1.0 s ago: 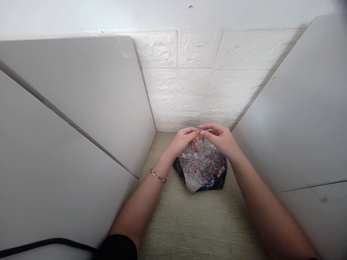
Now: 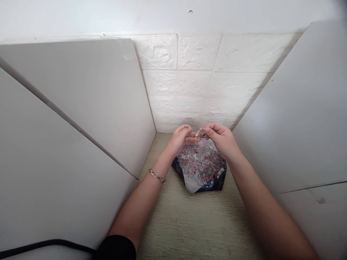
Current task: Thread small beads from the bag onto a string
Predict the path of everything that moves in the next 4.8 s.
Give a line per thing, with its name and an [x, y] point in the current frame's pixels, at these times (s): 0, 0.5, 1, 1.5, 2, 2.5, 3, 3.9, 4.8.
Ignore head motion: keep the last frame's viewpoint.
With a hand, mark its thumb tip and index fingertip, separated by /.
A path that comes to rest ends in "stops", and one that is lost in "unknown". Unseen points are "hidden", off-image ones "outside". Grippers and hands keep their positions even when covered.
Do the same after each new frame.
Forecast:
left hand: [192, 129]/[190, 131] [189, 125]/[188, 127] [191, 124]/[188, 130] [199, 138]/[200, 138] [198, 138]/[198, 143] [200, 131]/[200, 139] [201, 131]/[199, 140] [200, 133]/[197, 141] [198, 128]/[195, 135]
right hand: [204, 128]/[202, 131] [203, 130]/[201, 133] [201, 130]/[202, 136] [200, 132]/[202, 137] [203, 129]/[205, 135] [206, 128]/[209, 134] [207, 128]/[208, 132] [203, 136]/[201, 140] [204, 138]/[205, 143]

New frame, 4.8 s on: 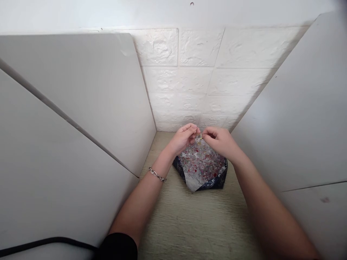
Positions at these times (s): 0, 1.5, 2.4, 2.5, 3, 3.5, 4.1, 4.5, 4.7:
beaded string: [200, 137] [205, 133] [205, 140] [204, 142] [206, 144] [206, 142] [204, 144] [202, 148] [200, 147]
left hand: [199, 126]/[196, 133] [200, 127]/[197, 135] [205, 139]/[206, 133] [205, 138]/[205, 134] [204, 142]/[204, 137] [207, 135]/[205, 133] [204, 133]/[202, 136] [205, 140]/[201, 143] [206, 141]/[201, 146]
right hand: [205, 136]/[206, 141] [213, 131]/[213, 135] [206, 138]/[207, 143] [206, 140]/[208, 143] [207, 141]/[209, 143] [209, 135]/[210, 139] [204, 134]/[203, 135] [203, 139]/[200, 140] [203, 139]/[197, 139]

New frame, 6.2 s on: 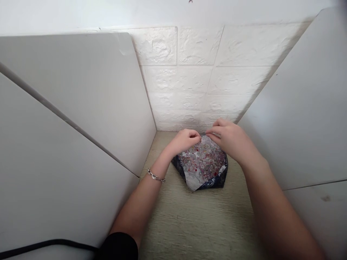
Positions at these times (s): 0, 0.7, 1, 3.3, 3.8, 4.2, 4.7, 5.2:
beaded string: [204, 143] [203, 141] [206, 138] [205, 136] [210, 137] [208, 140] [207, 138] [206, 136]
left hand: [200, 139]/[200, 144] [201, 137]/[202, 139] [204, 132]/[203, 131] [206, 134]/[206, 136] [204, 139]/[206, 138] [204, 141]/[207, 138] [203, 138]/[206, 137] [205, 132]/[203, 133]

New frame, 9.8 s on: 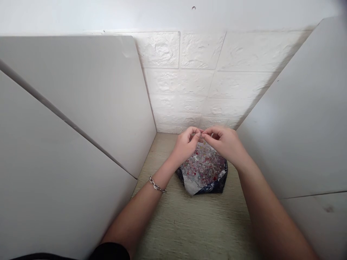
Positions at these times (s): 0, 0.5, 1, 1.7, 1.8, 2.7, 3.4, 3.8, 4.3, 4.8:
beaded string: [202, 140] [201, 148] [200, 148] [198, 144] stops
left hand: [202, 134]/[201, 137] [204, 146]/[202, 150] [200, 146]/[199, 149] [200, 137]/[200, 143] [200, 136]/[201, 141] [202, 138]/[199, 146] [199, 137]/[197, 145] [198, 137]/[196, 144] [195, 135]/[194, 142] [195, 134]/[193, 142]
right hand: [205, 136]/[202, 138] [205, 143]/[204, 146] [209, 140]/[201, 138] [200, 142]/[202, 148] [200, 143]/[203, 148] [204, 143]/[201, 145] [206, 144]/[204, 147] [208, 143]/[206, 147] stops

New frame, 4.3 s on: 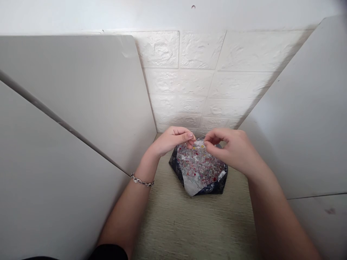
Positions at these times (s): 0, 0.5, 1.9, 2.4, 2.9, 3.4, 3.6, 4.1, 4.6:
left hand: [195, 135]/[193, 143] [194, 134]/[193, 142] [197, 144]/[200, 143] [202, 142]/[201, 145] [196, 146]/[196, 152] [193, 147]/[191, 151] [196, 145]/[194, 151] [199, 139]/[201, 146] [199, 142]/[199, 147]
right hand: [209, 144]/[206, 147] [210, 144]/[207, 147] [204, 139]/[199, 141] [204, 138]/[198, 140] [203, 139]/[197, 140] [199, 148]/[193, 144] [202, 144]/[197, 147] [205, 141]/[204, 145] [206, 140]/[204, 143]

